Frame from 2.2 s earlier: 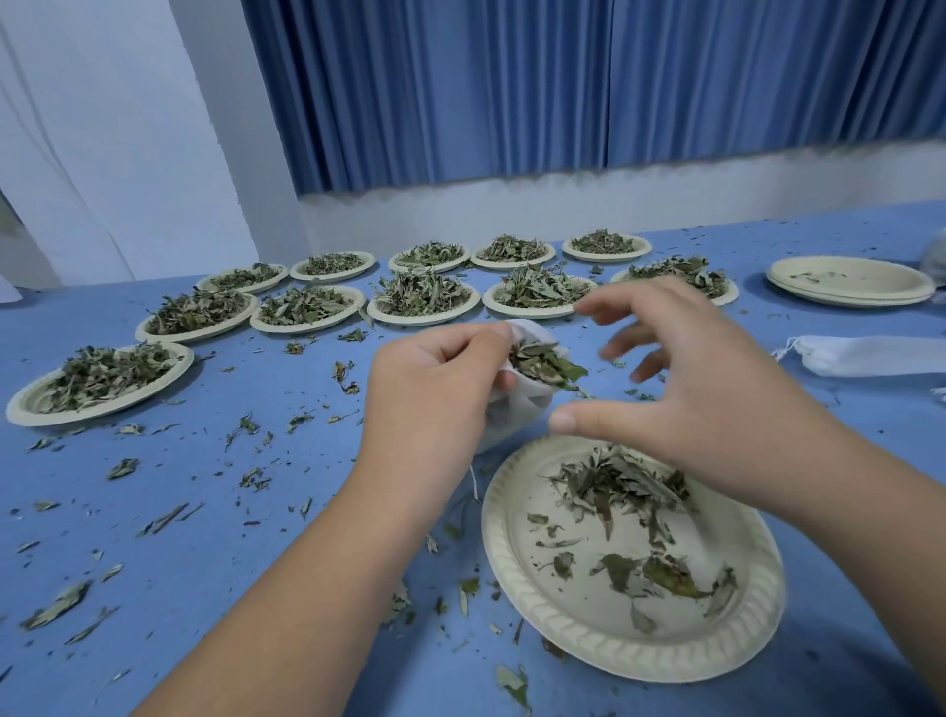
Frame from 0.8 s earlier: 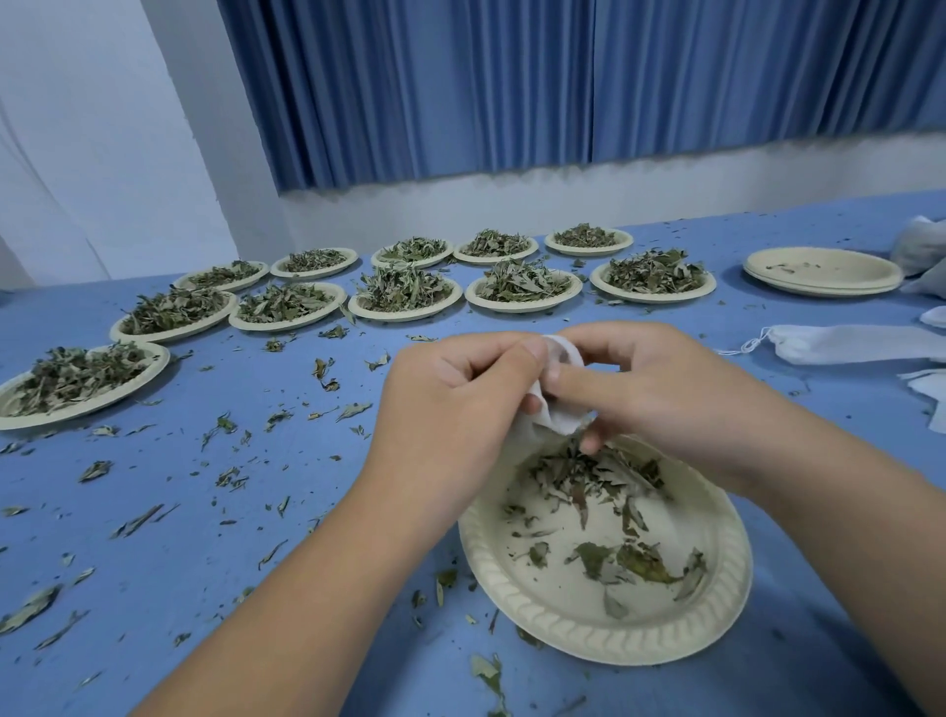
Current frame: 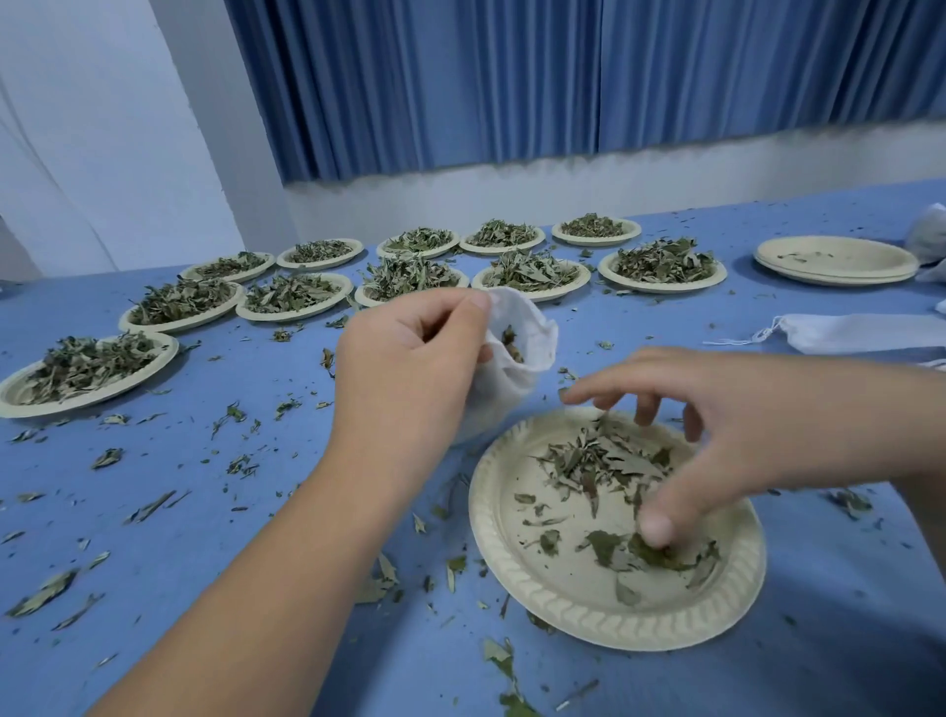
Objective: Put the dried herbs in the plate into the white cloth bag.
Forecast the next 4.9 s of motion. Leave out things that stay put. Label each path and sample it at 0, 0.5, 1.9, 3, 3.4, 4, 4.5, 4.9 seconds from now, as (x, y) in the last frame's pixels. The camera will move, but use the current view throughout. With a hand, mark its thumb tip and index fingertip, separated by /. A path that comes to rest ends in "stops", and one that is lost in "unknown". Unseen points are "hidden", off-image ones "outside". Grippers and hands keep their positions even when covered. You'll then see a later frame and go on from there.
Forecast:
white cloth drawstring bag: (503, 362) (488, 362) (492, 352) (585, 365) (572, 381) (565, 384) (563, 396) (588, 397)
bunch of dried herbs: (603, 473) (588, 495) (581, 407) (608, 383) (605, 363) (592, 363) (583, 393) (594, 403)
left hand: (477, 299)/(501, 317) (459, 296)/(459, 337) (461, 304)/(464, 322) (581, 354)/(589, 387) (570, 335)/(589, 360) (561, 330)/(588, 356) (557, 335)/(583, 362) (585, 338)/(620, 346)
right hand: (652, 557)/(547, 401) (597, 575)/(516, 445) (561, 431)/(544, 418) (573, 369)/(553, 384) (566, 374)/(576, 345) (554, 385)/(580, 349) (568, 379)/(563, 378) (575, 370)/(610, 356)

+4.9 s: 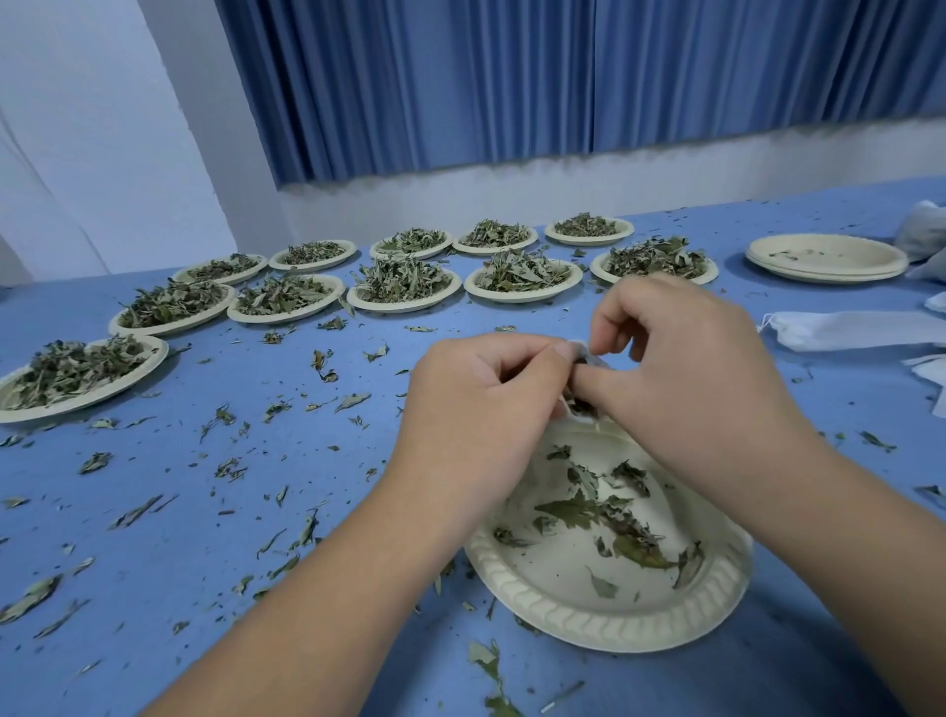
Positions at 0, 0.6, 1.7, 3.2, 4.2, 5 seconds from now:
white cloth drawstring bag: (573, 396) (520, 371) (582, 392) (519, 369) stops
bunch of dried herbs: (579, 402) (539, 350) hidden (586, 493) (603, 518) (594, 518)
left hand: (570, 337)/(603, 345) (507, 307)/(540, 314) (576, 342)/(611, 354) (488, 301)/(516, 321) (491, 296)/(520, 317) (489, 300)/(523, 314)
right hand: (561, 370)/(595, 355) (537, 383)/(541, 325) (558, 379)/(557, 367) (568, 540)/(508, 441) (599, 613)/(499, 506) (587, 612)/(525, 452)

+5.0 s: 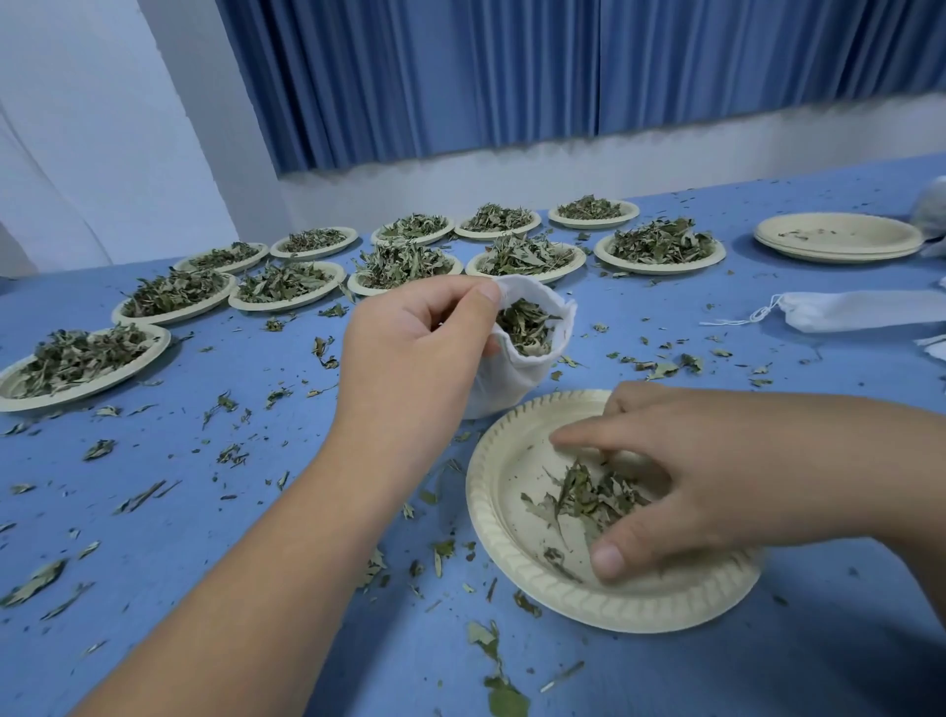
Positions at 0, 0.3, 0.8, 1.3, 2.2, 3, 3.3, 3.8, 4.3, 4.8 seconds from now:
white cloth drawstring bag: (519, 352) (520, 351) (520, 349) (520, 349) (508, 346) (458, 311) (504, 342) (503, 351) (516, 353) (521, 356)
bunch of dried herbs: (594, 500) (568, 527) (563, 530) (543, 505) (528, 517) (557, 457) (573, 399) (527, 334) (533, 312) (544, 327)
left hand: (487, 280)/(521, 294) (491, 280)/(520, 297) (492, 280)/(529, 295) (490, 280)/(526, 295) (478, 275)/(512, 301) (417, 265)/(444, 276) (476, 303)/(468, 344) (489, 307)/(508, 344) (502, 302)/(521, 338) (506, 309)/(523, 343)
right hand: (586, 593)/(525, 435) (528, 584)/(485, 482) (521, 531)/(525, 463) (510, 514)/(500, 492) (482, 524)/(492, 511) (527, 462)/(497, 468) (540, 409)/(529, 381) (513, 331)/(488, 339) (516, 334)/(521, 308) (515, 341)/(518, 334)

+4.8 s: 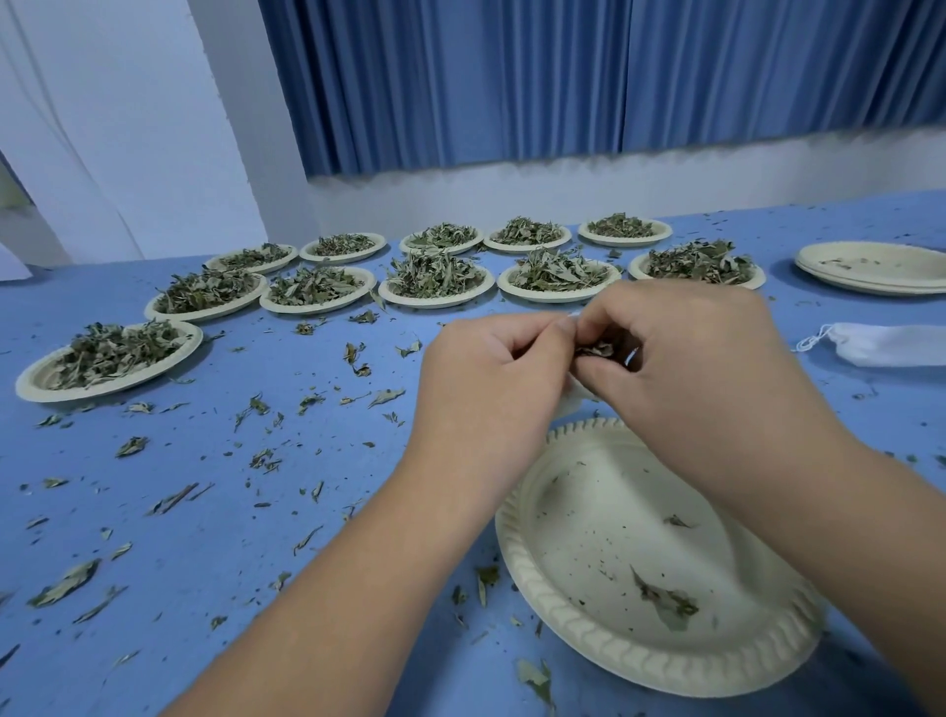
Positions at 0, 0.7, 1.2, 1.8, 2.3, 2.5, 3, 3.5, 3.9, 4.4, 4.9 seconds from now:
white cloth drawstring bag: (578, 378) (577, 381) (594, 373) (606, 386) (606, 383) (607, 376) (604, 387) (573, 375) (562, 364) stops
bunch of dried herbs: (603, 350) (595, 381) (603, 372) (614, 398) (610, 392) (608, 390) (604, 384) (572, 363) (561, 352) stops
left hand: (565, 330)/(579, 365) (569, 318)/(608, 336) (578, 321)/(620, 328) (595, 338)/(638, 346) (597, 344)/(645, 361) (606, 348)/(645, 364) (594, 340)/(643, 343) (555, 323)/(593, 333) (539, 311)/(585, 320) stops
right hand: (571, 362)/(574, 356) (572, 363)/(569, 363) (573, 353)/(607, 321) (581, 376)/(568, 371) (579, 393)/(556, 359) (593, 376)/(563, 371) (587, 370)/(580, 367) (609, 362)/(623, 385) (680, 538)/(676, 525) (680, 573)/(658, 570) (643, 643)/(610, 584)

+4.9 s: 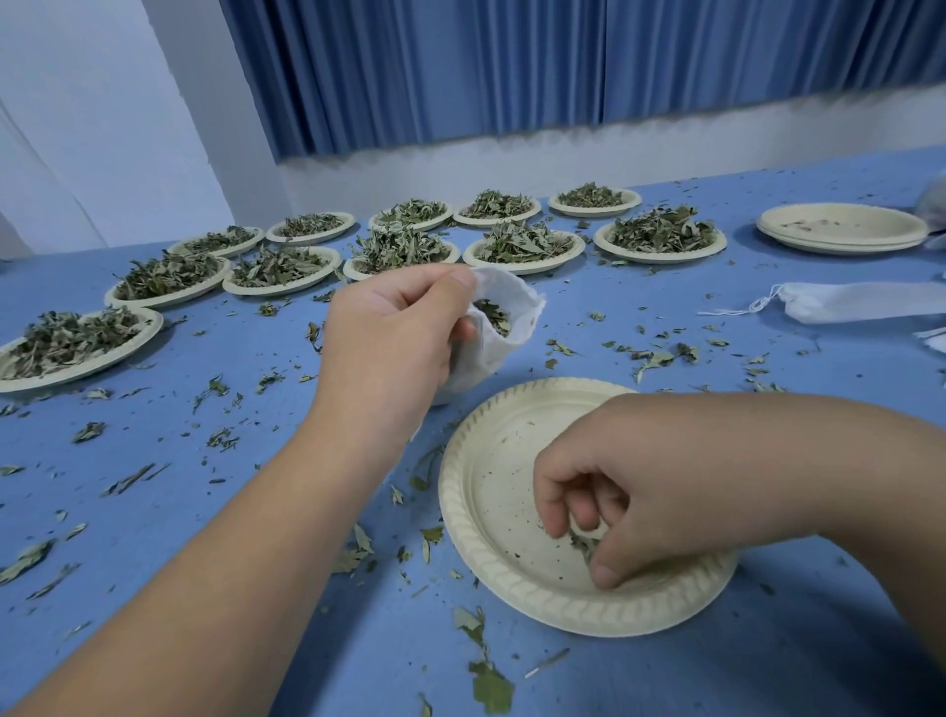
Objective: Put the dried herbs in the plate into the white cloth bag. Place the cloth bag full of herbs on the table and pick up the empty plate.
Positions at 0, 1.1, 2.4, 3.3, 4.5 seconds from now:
white cloth drawstring bag: (491, 328) (527, 350) (551, 351) (531, 329) outside
bunch of dried herbs: (492, 316) (522, 335) hidden hidden hidden
left hand: (470, 277)/(507, 284) (511, 290)/(538, 301) (535, 302)/(575, 306) (519, 284)/(549, 283) outside
right hand: (572, 587)/(543, 536) (539, 311)/(531, 307) (539, 357)/(517, 343) (511, 332)/(517, 318) outside

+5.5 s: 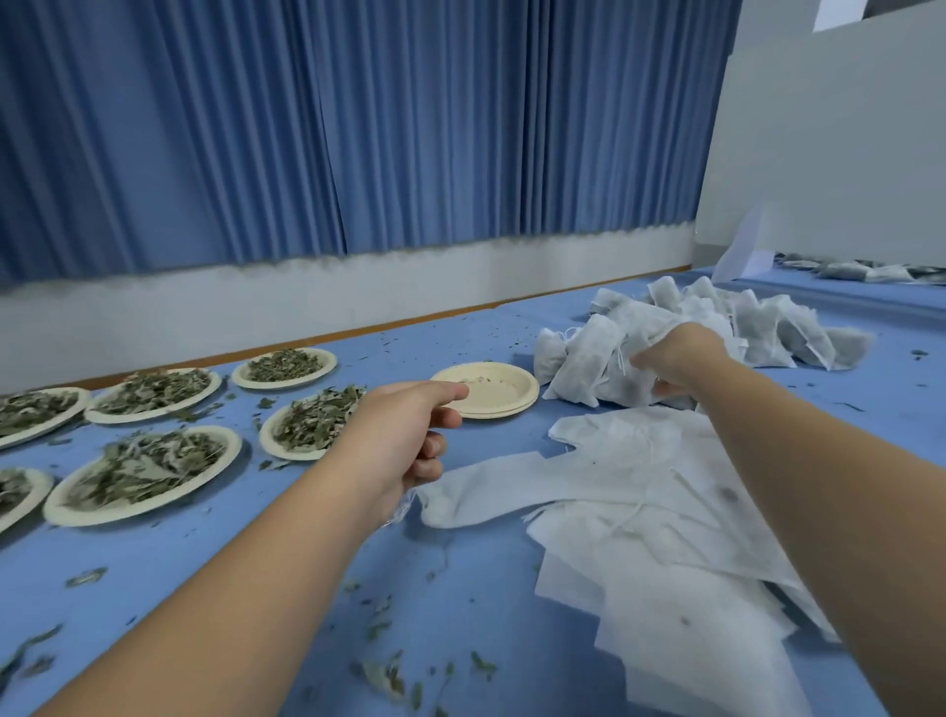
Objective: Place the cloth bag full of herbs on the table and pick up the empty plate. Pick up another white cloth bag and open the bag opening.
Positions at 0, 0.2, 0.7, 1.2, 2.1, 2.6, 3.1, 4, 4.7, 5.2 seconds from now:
white cloth drawstring bag: (639, 352) (591, 365) (591, 365) (591, 365) (591, 365) (591, 365) (591, 365) (591, 365) hidden hidden
beige paper plate: outside outside outside outside (472, 382) (466, 392) (466, 392) (466, 392) hidden hidden
white cloth drawstring bag: (658, 591) (658, 591) (658, 591) (658, 591) (658, 591) (658, 591) (646, 570) outside outside hidden
left hand: (456, 394)/(465, 395) (382, 455)/(397, 458) outside (146, 619)/(148, 574) (237, 544)/(264, 539) (258, 559)/(286, 559) (263, 579)/(298, 574) outside outside unknown
right hand: (638, 357)/(647, 367) (585, 367)/(599, 373) outside (348, 677)/(327, 668) (503, 383)/(517, 374) (485, 452)/(494, 465) (549, 559)/(562, 588) (52, 536)/outside outside outside

